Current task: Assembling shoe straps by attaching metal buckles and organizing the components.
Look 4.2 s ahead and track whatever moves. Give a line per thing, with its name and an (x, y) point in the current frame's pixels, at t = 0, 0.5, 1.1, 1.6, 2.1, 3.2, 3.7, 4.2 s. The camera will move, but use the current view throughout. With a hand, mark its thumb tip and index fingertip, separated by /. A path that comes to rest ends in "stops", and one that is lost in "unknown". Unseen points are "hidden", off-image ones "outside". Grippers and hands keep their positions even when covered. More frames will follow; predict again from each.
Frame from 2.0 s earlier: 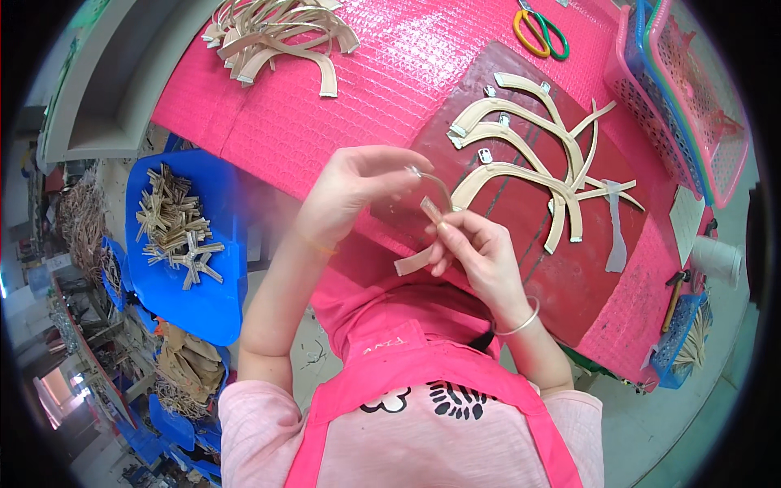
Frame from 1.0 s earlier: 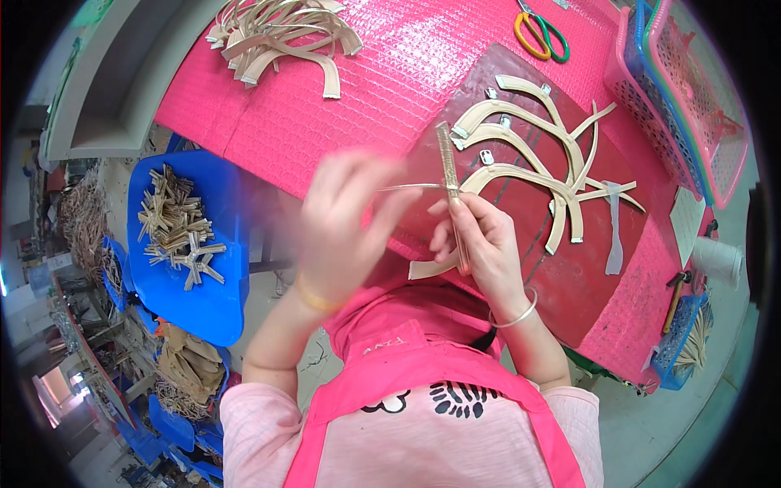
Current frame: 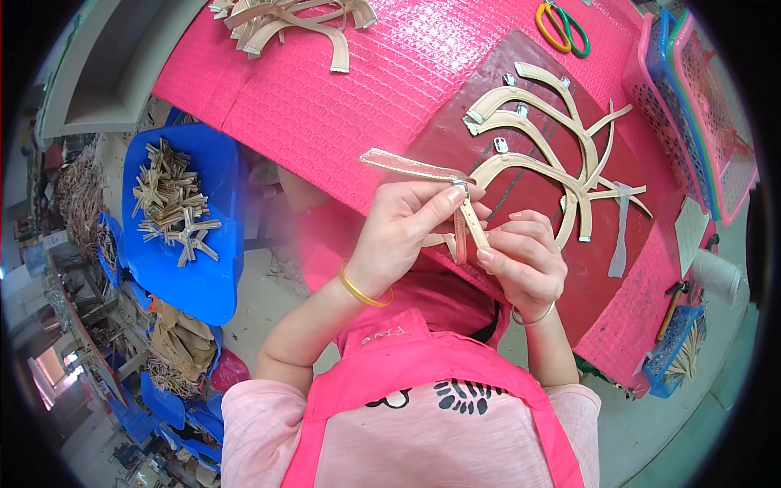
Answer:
beige T-shaped shoe strap: (460, 220) (452, 193) (445, 199) (436, 201) (429, 194) (423, 201) (302, 38) (340, 10)
small silver buckle: (461, 187) (462, 200) (455, 206) (447, 210) (431, 198) (430, 177) hidden hidden
left hand: (455, 188)/(477, 190) (454, 208)/(465, 219) (440, 208)/(460, 221) (440, 215)/(459, 219) (423, 214)/(423, 193) (421, 204)/(422, 179) (284, 32)/(286, 12) outside
right hand: (479, 263)/(478, 251) (478, 182)/(475, 183) (472, 212)/(472, 203) (456, 254)/(457, 245) (458, 213)/(458, 202) (424, 122)/(429, 132) (412, 49)/(399, 51) (612, 168)/(606, 152)

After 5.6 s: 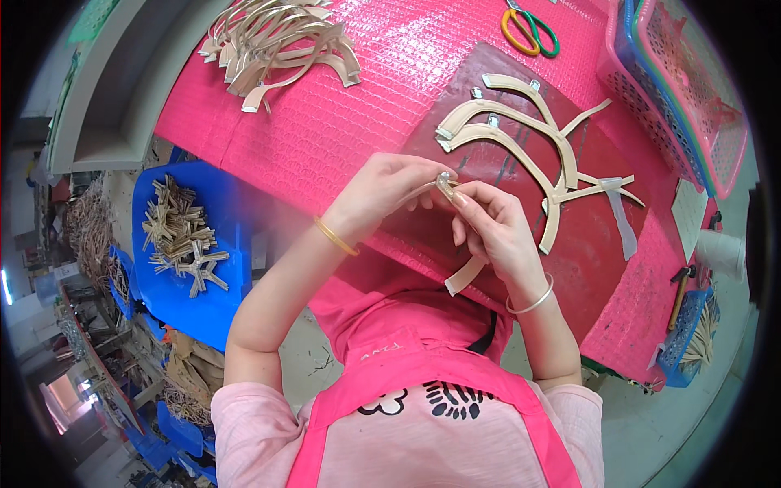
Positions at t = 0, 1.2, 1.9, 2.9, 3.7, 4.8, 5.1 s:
beige T-shaped shoe strap: (470, 238) (448, 219) (437, 222) (431, 189) (419, 193) (387, 188) (364, 173)
small silver buckle: (443, 179) (416, 164) (442, 198) (438, 195) (417, 199) (401, 182) (377, 167)
left hand: (437, 174)/(450, 177) (412, 169)/(422, 152) (448, 210)/(459, 213) (425, 204)/(448, 206) (415, 212)/(404, 177) (401, 206)/(396, 194) (377, 186)/(370, 172)
right hand: (458, 194)/(444, 204) (445, 193)/(440, 201) (460, 194)/(462, 169) (446, 185)/(449, 179) (451, 190)/(450, 180) (405, 172)/(402, 177) (356, 122)/(363, 125)

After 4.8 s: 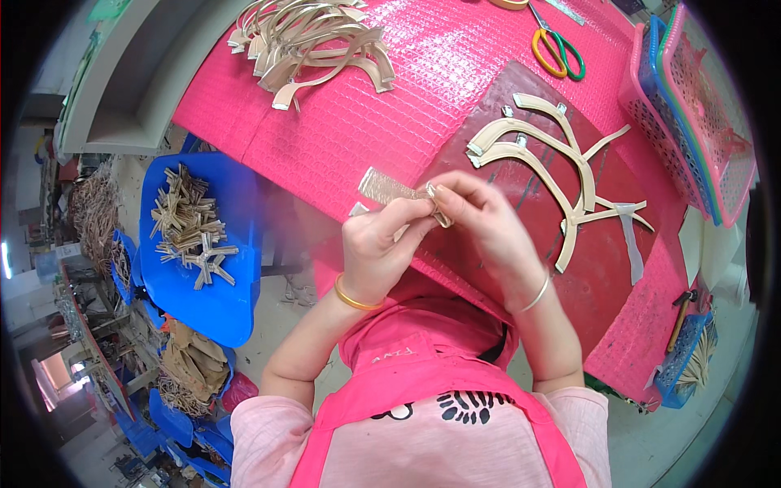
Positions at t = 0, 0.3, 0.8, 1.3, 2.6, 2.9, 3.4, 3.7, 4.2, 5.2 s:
beige T-shaped shoe strap: (417, 199) (394, 182) (354, 68) (333, 71) stops
beige T-shaped shoe strap: (544, 174) (544, 174) (544, 174) (544, 174) (557, 204) (546, 212) (531, 224) (505, 218) (490, 233) (485, 212)
small silver buckle: (433, 195) (409, 177) hidden hidden hidden hidden hidden hidden hidden hidden
small silver buckle: (521, 140) (521, 140) (521, 140) (521, 140) hidden (504, 161) (493, 165) (486, 167) (472, 172) (477, 185)
left hand: (432, 219)/(428, 206) (407, 196)/(402, 182) (317, 65)/(317, 64) (408, 93)/(410, 77) (510, 162)/(512, 148) (500, 170)/(503, 153) (483, 173)/(490, 158) (465, 155)/(465, 139) (459, 165)/(467, 169) (469, 175)/(478, 159)
right hand: (440, 186)/(435, 190) (391, 130)/(397, 134) (400, 54)/(395, 52) (631, 208)/(629, 199) (620, 252)/(625, 235) (624, 276)/(622, 262) (611, 361)/(605, 352) (550, 222)/(528, 233) (488, 187)/(472, 194) (484, 207)/(463, 220)

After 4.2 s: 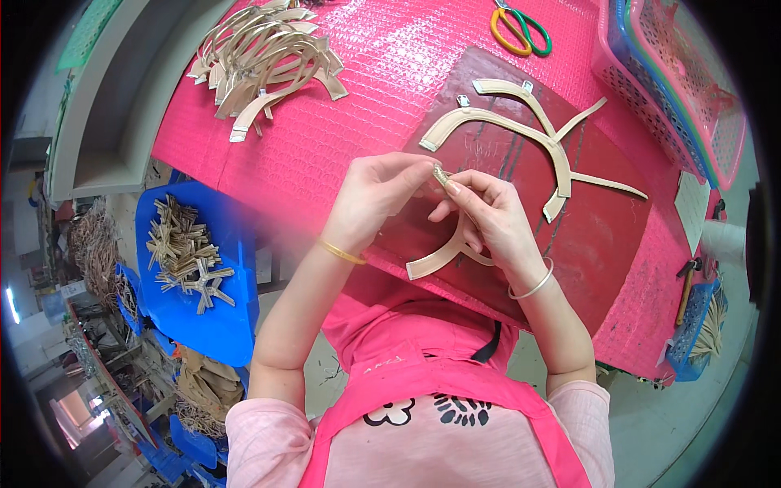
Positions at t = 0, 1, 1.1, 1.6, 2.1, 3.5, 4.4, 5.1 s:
beige T-shaped shoe strap: (459, 232) (448, 212) (451, 198) (454, 230) (435, 210) (406, 210) (402, 215) (334, 149)
small silver buckle: (437, 170) (439, 184) (443, 174) (454, 209) (438, 204) (409, 217) (401, 206) (326, 139)
left hand: (422, 164)/(434, 167) (429, 175)/(438, 156) (408, 169)/(406, 145) (459, 216)/(471, 229) (431, 192)/(455, 204) (406, 222)/(392, 177) (400, 212)/(397, 204) (332, 164)/(347, 144)
right hand: (455, 183)/(440, 193) (450, 206)/(432, 221) (453, 199)/(434, 214) (478, 192)/(476, 174) (470, 270)/(468, 265) (450, 204)/(446, 187) (419, 211)/(428, 222) (307, 100)/(314, 108)

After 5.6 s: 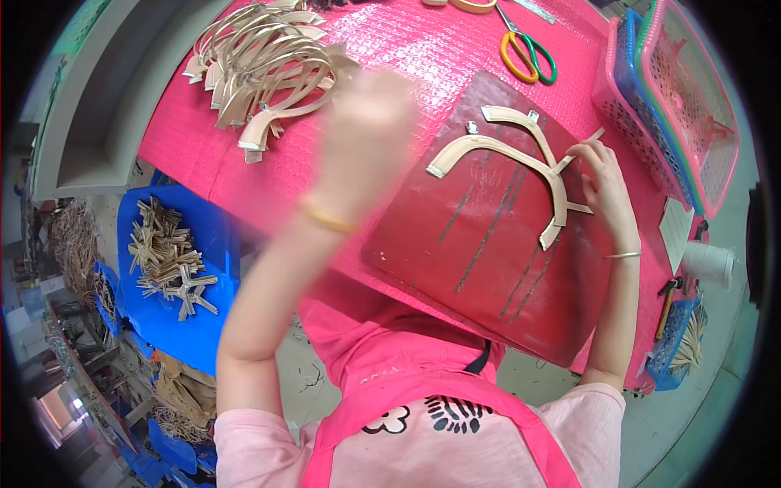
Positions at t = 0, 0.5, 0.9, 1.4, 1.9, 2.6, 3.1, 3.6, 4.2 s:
beige T-shaped shoe strap: (331, 142) (326, 113) stops
beige T-shaped shoe strap: (515, 154) (491, 226) (476, 251) (460, 278) (454, 276) (445, 247) (462, 273) (459, 259) (464, 251)
small silver buckle: (471, 127) (413, 179) (428, 186) (439, 211) (440, 221) (453, 232) (472, 242) (463, 244) (477, 260)
left hand: (414, 115)/(416, 76) (425, 203)/(428, 179) (426, 200)/(430, 190) (437, 210)/(447, 210) (442, 228)/(450, 212) (460, 256)/(460, 259) (468, 252)/(488, 258) (458, 248)/(478, 245) (467, 273)/(479, 271)
right hand: (585, 175)/(573, 153) (594, 277)/(592, 259) (635, 307)/(628, 308) (453, 224)/(437, 237) (455, 229)/(435, 239) (454, 269)/(444, 261) (488, 256)/(487, 246) (478, 299)/(488, 304) (488, 239)/(491, 232)

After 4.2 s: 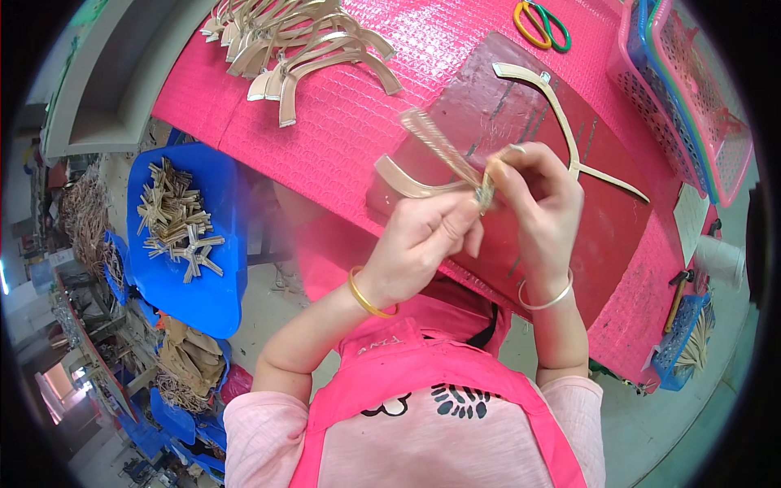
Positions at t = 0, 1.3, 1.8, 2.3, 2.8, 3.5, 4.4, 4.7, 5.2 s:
beige T-shaped shoe strap: (470, 183) (434, 178) (418, 186) (380, 106) (342, 89) stops
beige T-shaped shoe strap: (569, 132) (569, 132) (569, 132) (569, 132) (572, 138) (511, 217) (495, 232) (487, 238) (482, 236)
small silver buckle: (483, 195) (439, 173) (443, 191) hidden hidden hidden hidden hidden hidden
small silver buckle: (545, 77) (545, 77) (545, 77) (545, 77) (549, 80) (463, 138) (467, 163) (476, 186) (471, 181)
left hand: (473, 208)/(486, 212) (429, 183)/(429, 168) (432, 194)/(430, 181) (330, 82)/(328, 80) (533, 86)/(527, 58) (466, 157)/(465, 141) (476, 176)/(474, 169) (479, 179)/(482, 180) (470, 187)/(479, 176)
right hand: (495, 175)/(498, 168) (459, 177)/(468, 192) (416, 137)/(423, 152) (379, 44)/(383, 38) (599, 184)/(605, 177) (593, 334)/(597, 318) (569, 234)/(550, 228) (493, 209)/(476, 223) (486, 209)/(471, 220)

